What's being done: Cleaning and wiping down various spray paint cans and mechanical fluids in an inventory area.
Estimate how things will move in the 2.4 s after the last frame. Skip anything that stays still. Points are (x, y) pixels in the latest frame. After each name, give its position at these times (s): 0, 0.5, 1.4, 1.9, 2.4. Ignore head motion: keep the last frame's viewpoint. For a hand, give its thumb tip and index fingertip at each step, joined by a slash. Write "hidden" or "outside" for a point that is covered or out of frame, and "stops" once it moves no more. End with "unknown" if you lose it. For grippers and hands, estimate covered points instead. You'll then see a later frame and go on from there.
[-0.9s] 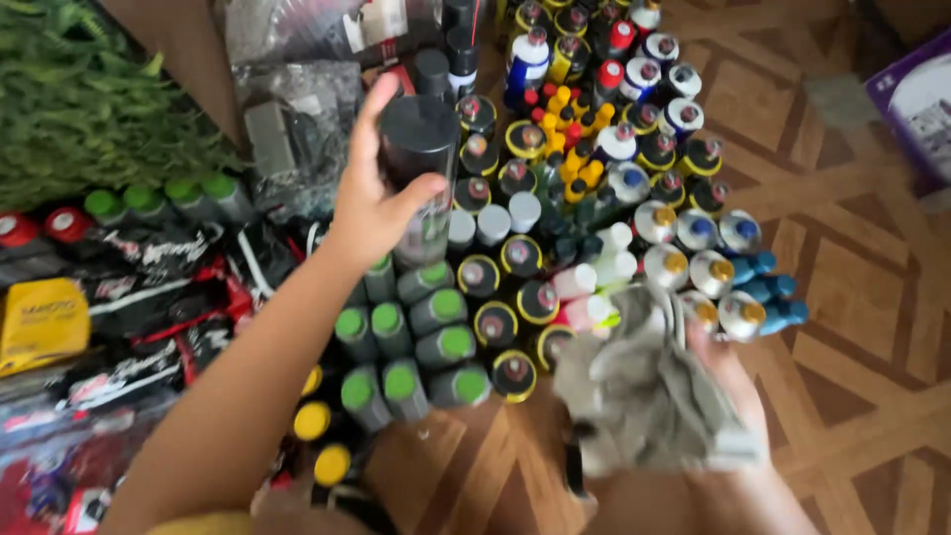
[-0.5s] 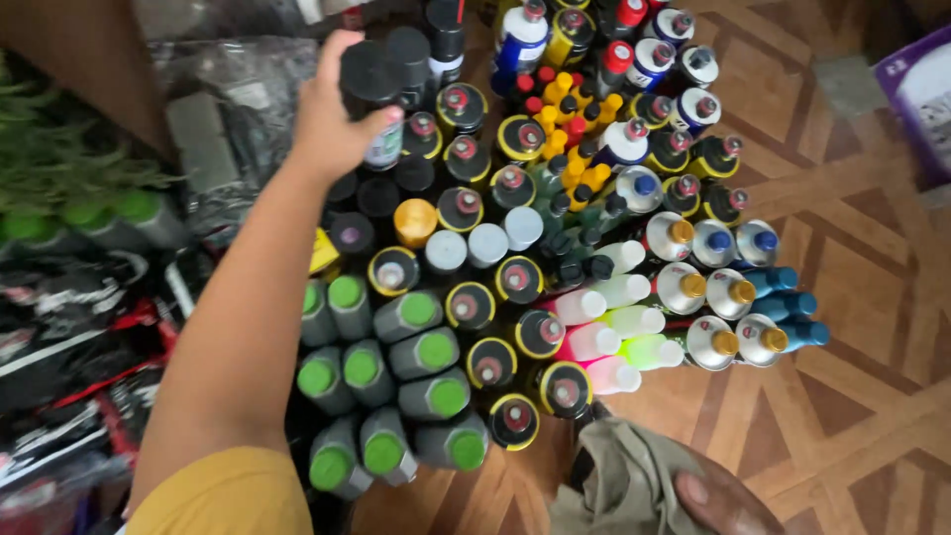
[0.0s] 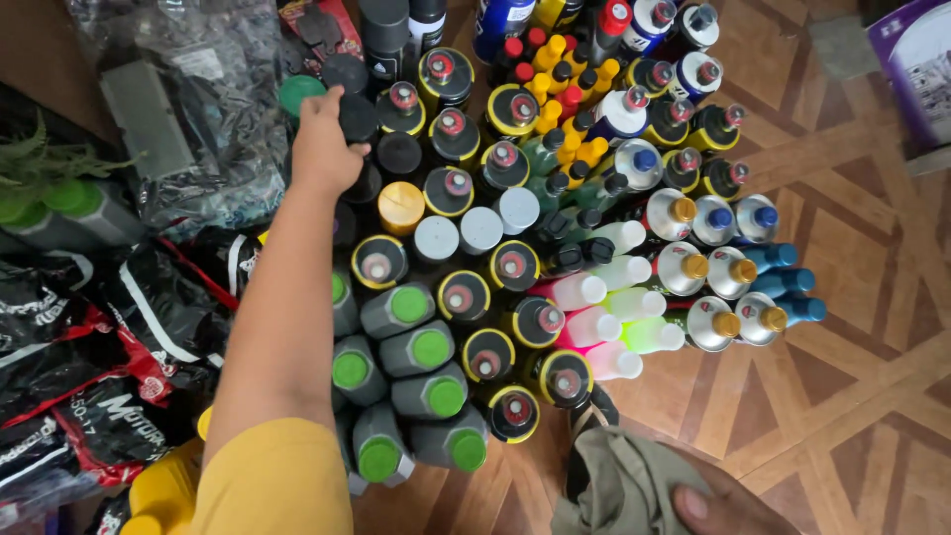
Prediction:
black-capped spray can with white and green label: hidden hidden (314, 159) (254, 236) outside
grey-green cleaning cloth: (627, 487) (619, 479) (619, 475) (641, 458) outside
left hand: (366, 146)/(336, 81) (365, 150)/(348, 113) (330, 185)/(301, 128) (235, 200)/(99, 83) (434, 468)/(463, 397)
right hand: (690, 481)/(630, 438) (676, 456)/(622, 429) (669, 431)/(621, 415) (708, 412)/(641, 367) outside

